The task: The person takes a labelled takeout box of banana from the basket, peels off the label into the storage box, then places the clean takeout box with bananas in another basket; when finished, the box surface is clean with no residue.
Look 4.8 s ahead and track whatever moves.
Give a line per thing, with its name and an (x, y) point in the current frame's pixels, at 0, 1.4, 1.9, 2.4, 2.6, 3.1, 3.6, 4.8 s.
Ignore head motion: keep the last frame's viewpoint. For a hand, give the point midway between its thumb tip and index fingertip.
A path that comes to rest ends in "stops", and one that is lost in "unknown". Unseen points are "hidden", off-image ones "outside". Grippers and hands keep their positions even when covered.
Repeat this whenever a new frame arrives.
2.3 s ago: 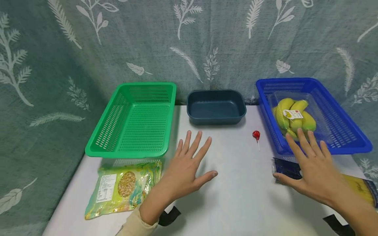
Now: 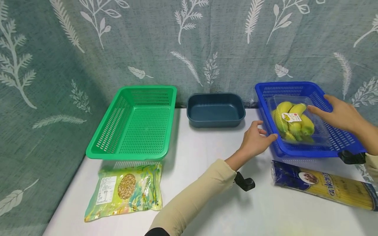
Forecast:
clear plastic box of bananas: (297, 121) (297, 121) (300, 116) (302, 112) (303, 111) (309, 103) (302, 97) (269, 101)
white banana label sticker: (291, 117) (291, 117) (294, 113) (296, 109) (296, 108) (304, 100) (298, 94) (261, 94)
left hand: (264, 128) (270, 130) (270, 130) (270, 130) (270, 129) (267, 128) (265, 121) (240, 114)

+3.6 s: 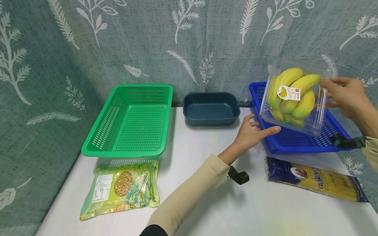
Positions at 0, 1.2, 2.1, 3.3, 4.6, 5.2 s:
clear plastic box of bananas: (294, 96) (263, 100) (247, 122) (217, 155) (214, 167) (214, 167)
white banana label sticker: (289, 93) (255, 93) (236, 111) (210, 141) (207, 153) (207, 154)
left hand: (259, 119) (236, 112) (206, 120) (184, 148) (184, 160) (183, 160)
right hand: (321, 79) (291, 91) (275, 114) (245, 155) (238, 164) (223, 144)

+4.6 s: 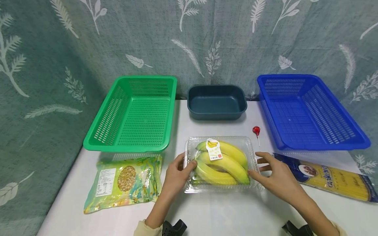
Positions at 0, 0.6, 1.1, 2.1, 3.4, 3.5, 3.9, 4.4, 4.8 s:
white banana label sticker: (214, 149) (214, 150) (214, 150) (213, 150) (214, 153) (215, 154) (215, 148) (223, 144) (231, 141)
left hand: (189, 156) (189, 156) (189, 156) (188, 156) (189, 156) (189, 156) (188, 156) (187, 156) (180, 152)
right hand: (245, 160) (231, 140) (209, 137) (204, 143) (210, 145) (210, 145) (214, 143) (222, 145) (231, 144)

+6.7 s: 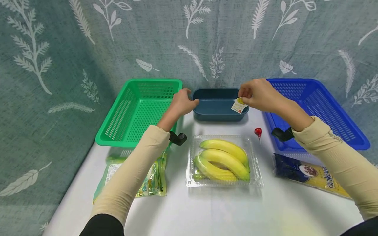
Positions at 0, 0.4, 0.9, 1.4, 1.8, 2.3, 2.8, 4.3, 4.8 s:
white banana label sticker: (239, 106) (236, 101) (239, 102) (238, 103) (233, 107) (228, 105) stops
left hand: (190, 96) (195, 98) (192, 98) (193, 104) (193, 104) (192, 104) (193, 104) (205, 93) (200, 96)
right hand: (235, 99) (233, 97) (233, 97) (233, 98) (228, 103) (223, 101) (219, 98) (236, 98) (239, 104)

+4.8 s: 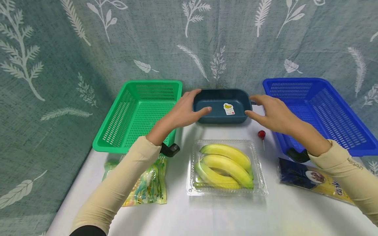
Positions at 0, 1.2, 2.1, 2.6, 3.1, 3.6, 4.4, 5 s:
clear plastic box of bananas: (226, 167) (226, 167) (226, 167) (226, 167) (235, 168) (233, 170) (216, 161) (199, 148)
left hand: (200, 99) (195, 133) (193, 140) (196, 143) (200, 147) (196, 151) (175, 150) (161, 144)
right hand: (242, 106) (253, 136) (253, 164) (248, 171) (262, 167) (263, 160) (244, 140) (228, 127)

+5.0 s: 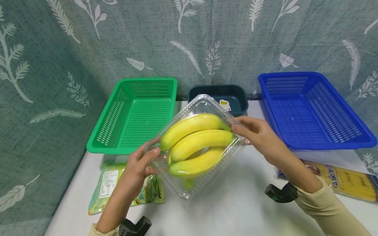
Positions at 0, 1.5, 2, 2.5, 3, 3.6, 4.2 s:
clear plastic box of bananas: (196, 146) (141, 119) (134, 109) (130, 107) (132, 108) (138, 107) (140, 113)
left hand: (156, 144) (108, 129) (101, 123) (96, 120) (103, 118) (109, 114) (111, 116)
right hand: (224, 125) (166, 90) (157, 81) (150, 79) (149, 81) (154, 78) (159, 95)

